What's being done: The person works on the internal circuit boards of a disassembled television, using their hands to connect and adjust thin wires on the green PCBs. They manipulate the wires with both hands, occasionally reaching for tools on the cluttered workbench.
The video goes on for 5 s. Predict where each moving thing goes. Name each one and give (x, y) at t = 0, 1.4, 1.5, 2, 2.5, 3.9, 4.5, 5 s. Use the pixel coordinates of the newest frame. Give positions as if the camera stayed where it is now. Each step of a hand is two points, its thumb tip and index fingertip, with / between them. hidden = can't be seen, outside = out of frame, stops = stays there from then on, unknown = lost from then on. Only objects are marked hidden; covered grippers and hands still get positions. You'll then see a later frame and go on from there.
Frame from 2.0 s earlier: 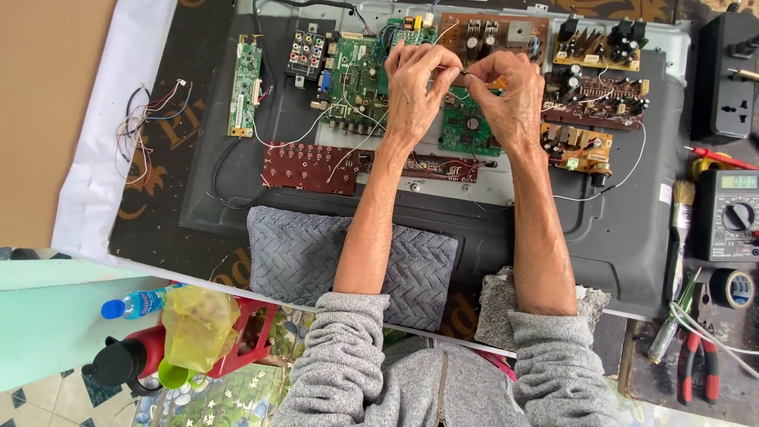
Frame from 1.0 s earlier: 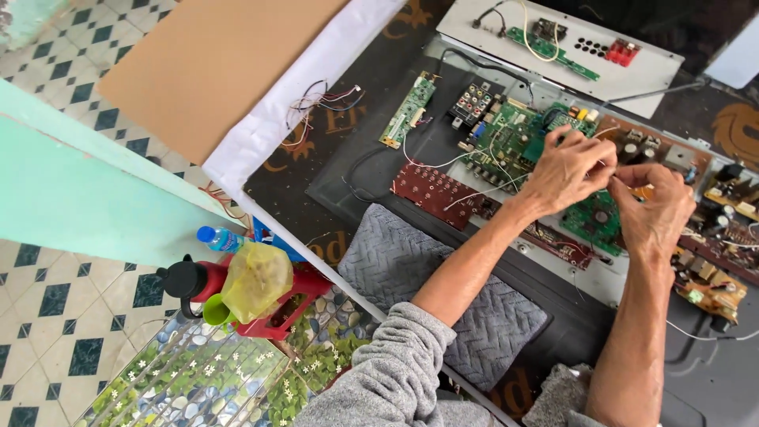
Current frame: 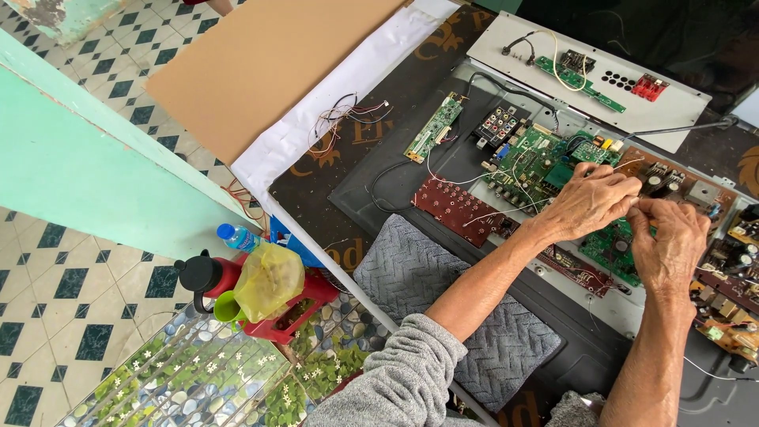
thin white wire: (637, 200) (636, 201) (637, 201) (638, 202) (637, 205) (640, 200) (627, 190) (623, 182)
left hand: (632, 199)/(628, 201) (635, 198)/(623, 200) (634, 197)/(622, 200) (635, 198)/(627, 201) (634, 201)/(630, 201) (639, 207)/(632, 203) (625, 164)/(630, 163) (582, 140)/(591, 129)
right hand: (628, 208)/(636, 205) (630, 207)/(638, 208) (631, 207)/(638, 208) (629, 206)/(638, 212) (628, 207)/(640, 212) (635, 205)/(638, 208) (636, 209)/(647, 213) (650, 212)/(649, 207)

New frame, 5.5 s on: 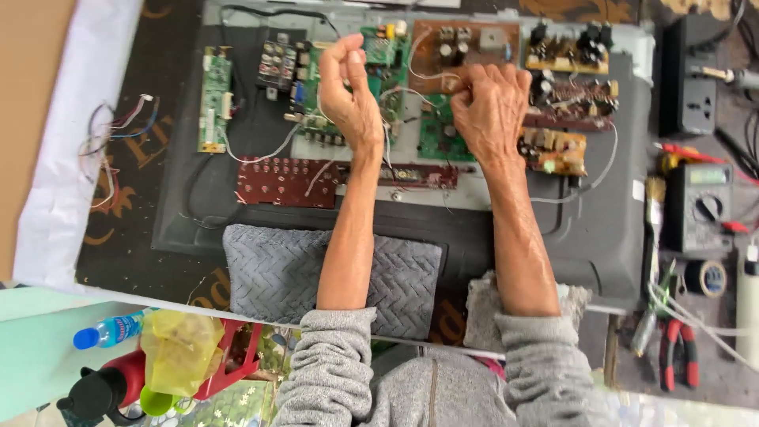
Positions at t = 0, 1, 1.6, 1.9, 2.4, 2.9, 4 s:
thin white wire: (432, 76) (433, 90) (432, 93) stops
left hand: (350, 55)/(359, 41) (396, 100)/(409, 88) (386, 106)/(411, 86) (394, 99)/(412, 94) (387, 89)/(404, 84) (410, 72)/(403, 76) (421, 76)/(414, 78)
right hand: (473, 94)/(465, 91) (469, 103)/(461, 91) (447, 95)/(456, 90) (446, 96)/(453, 91) (440, 93)/(450, 91) (442, 90)/(444, 90) (442, 90)/(443, 91)

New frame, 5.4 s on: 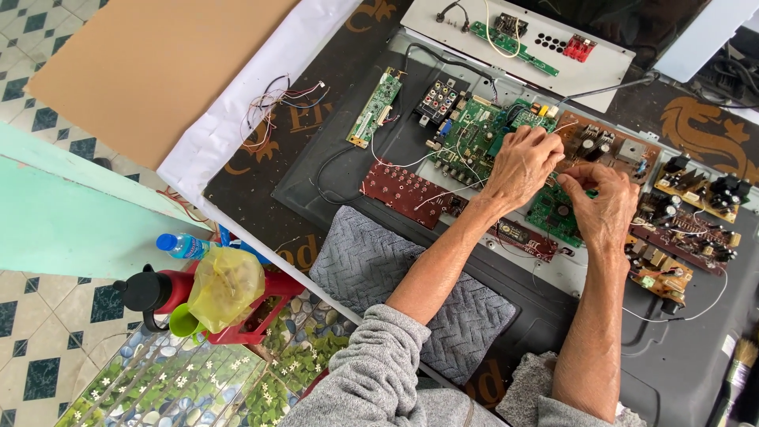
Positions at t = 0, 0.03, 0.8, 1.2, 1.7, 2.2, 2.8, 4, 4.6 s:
thin white wire: (557, 174) (557, 173) (558, 174) (559, 176) (565, 174) (565, 173) (566, 173) (548, 163) (545, 164)
left hand: (559, 152)/(554, 155) (560, 153)/(554, 155) (559, 154)/(552, 159) (559, 157)/(553, 161) (563, 170)/(560, 167) (553, 165)/(554, 172) (561, 172)/(561, 174) (517, 113)/(528, 104) (539, 128)/(544, 122)

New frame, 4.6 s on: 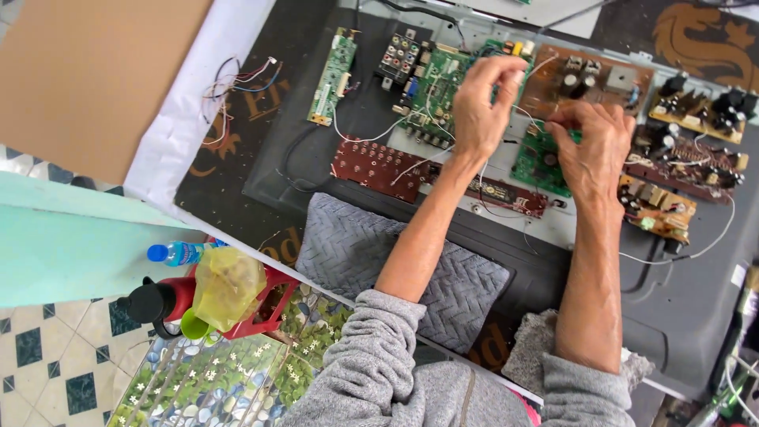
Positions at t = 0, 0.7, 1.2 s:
thin white wire: (530, 116) (555, 118) (552, 119)
left hand: (518, 76)/(524, 67) (545, 121)/(549, 110) (542, 119)/(546, 119)

